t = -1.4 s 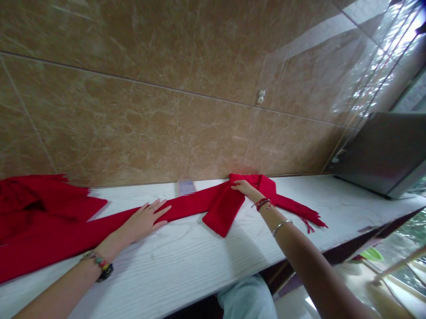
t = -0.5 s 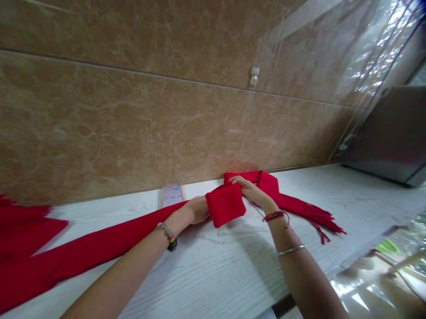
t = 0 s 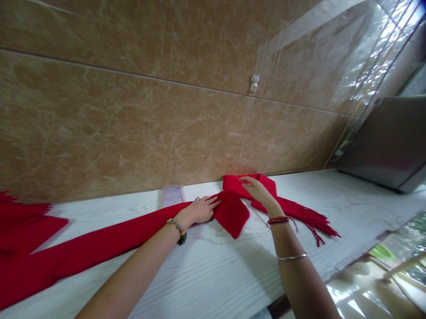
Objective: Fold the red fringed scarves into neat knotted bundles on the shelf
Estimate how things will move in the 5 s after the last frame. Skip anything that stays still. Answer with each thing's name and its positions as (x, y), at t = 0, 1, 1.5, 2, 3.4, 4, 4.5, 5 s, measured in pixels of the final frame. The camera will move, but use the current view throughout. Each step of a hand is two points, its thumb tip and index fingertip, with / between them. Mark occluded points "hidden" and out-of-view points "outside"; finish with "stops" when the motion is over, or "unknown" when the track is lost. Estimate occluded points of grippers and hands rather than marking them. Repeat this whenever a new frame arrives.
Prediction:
red fringed scarf: (136, 231) (151, 226) (158, 221) (151, 222) (82, 259) (110, 245) (100, 250) (81, 259)
left hand: (214, 211)/(221, 204) (214, 210)/(222, 203) (213, 210)/(223, 204) (218, 212)/(224, 205) (153, 256)/(167, 238) (171, 279)/(189, 255) (168, 313)/(191, 271) (164, 309)/(186, 275)
right hand: (235, 189)/(232, 182) (261, 182)/(258, 174) unknown

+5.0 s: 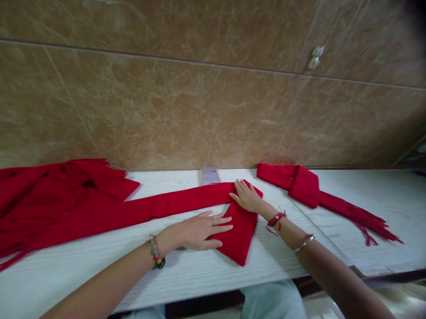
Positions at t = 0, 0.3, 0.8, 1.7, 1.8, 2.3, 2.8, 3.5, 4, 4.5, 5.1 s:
red fringed scarf: (160, 206) (149, 209) (151, 210) (180, 205) (195, 202) (222, 209) (219, 209) (214, 209) (205, 191) (207, 191) (204, 194)
left hand: (221, 247)/(235, 230) (204, 215)/(212, 206) (127, 217)/(130, 201) (157, 179)/(165, 169) (181, 176)/(187, 165) (218, 182)/(222, 179) (205, 192)/(210, 188) (200, 194)/(213, 187) (196, 178)/(199, 175) (207, 181)/(208, 181) (197, 184)/(196, 186)
right hand: (230, 195)/(233, 183) (229, 193)/(231, 179) (176, 229)/(169, 210) (186, 200)/(179, 198) (206, 179)/(200, 182) (242, 182)/(240, 180) (243, 181)/(243, 178) (234, 197)/(226, 196) (237, 207)/(237, 209) (245, 179)/(244, 178) (226, 203)/(219, 199)

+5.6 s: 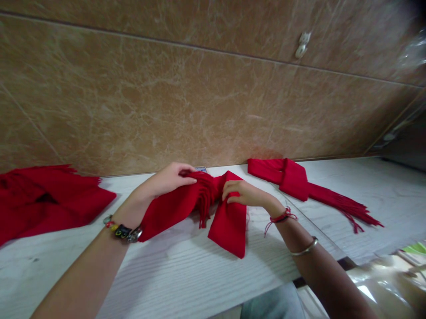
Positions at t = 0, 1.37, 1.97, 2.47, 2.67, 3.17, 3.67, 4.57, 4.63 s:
red fringed scarf: (200, 193) (212, 208) (212, 207) (211, 196) (211, 196) (224, 204) (226, 207) (226, 212) (226, 212)
right hand: (226, 200)/(223, 203) (238, 188)/(237, 188) (243, 214)/(244, 218) (254, 217)/(252, 216) (248, 221)/(247, 222) (267, 209)/(270, 214) (253, 223)/(248, 206) (261, 214)/(261, 209) (267, 211)/(266, 206)

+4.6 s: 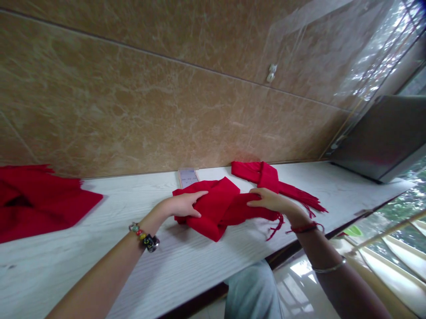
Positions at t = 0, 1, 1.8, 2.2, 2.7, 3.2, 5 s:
red fringed scarf: (214, 206) (200, 202) (203, 189) (201, 188) (202, 193) (200, 200) (159, 207)
left hand: (199, 217)/(208, 191) (175, 191)/(171, 190) (210, 211)/(213, 207) (207, 199)/(208, 199) (204, 192)/(203, 195) (178, 192)/(180, 183) (81, 230)/(104, 207)
right hand: (247, 203)/(246, 199) (217, 177)/(217, 174) (223, 186)/(223, 185) (225, 199)/(222, 184) (232, 196)/(227, 183) (221, 191)/(212, 182) (234, 208)/(222, 194)

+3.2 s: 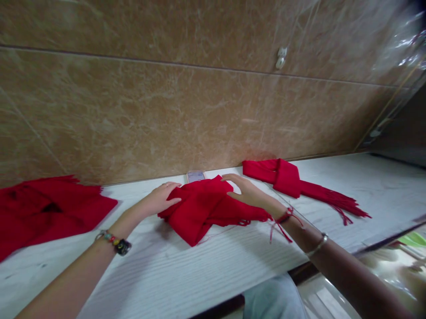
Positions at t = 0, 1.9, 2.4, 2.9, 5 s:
red fringed scarf: (205, 206) (160, 214) (161, 218) (161, 221) (131, 250)
left hand: (182, 197)/(185, 188) (89, 237)/(112, 213) unknown
right hand: (227, 195)/(216, 186) (241, 215)/(227, 199) unknown

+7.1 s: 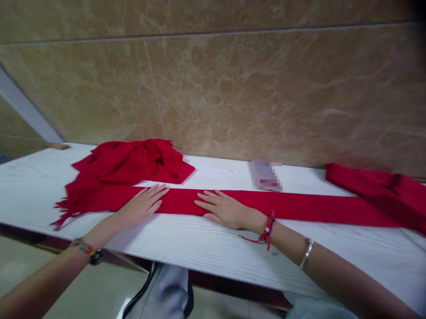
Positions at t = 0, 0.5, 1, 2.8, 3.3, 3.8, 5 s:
red fringed scarf: (243, 200) (223, 200) (239, 197) (265, 197) (277, 197) (273, 197) (254, 200)
left hand: (162, 202)/(170, 191) (176, 205)/(184, 191) (281, 204)/(280, 188) (351, 211)/(345, 205) (356, 212)/(355, 210) (361, 205)/(364, 208) (345, 212)/(339, 195)
right hand: (202, 216)/(193, 202) (285, 212)/(279, 195) (306, 205)/(295, 190) unknown

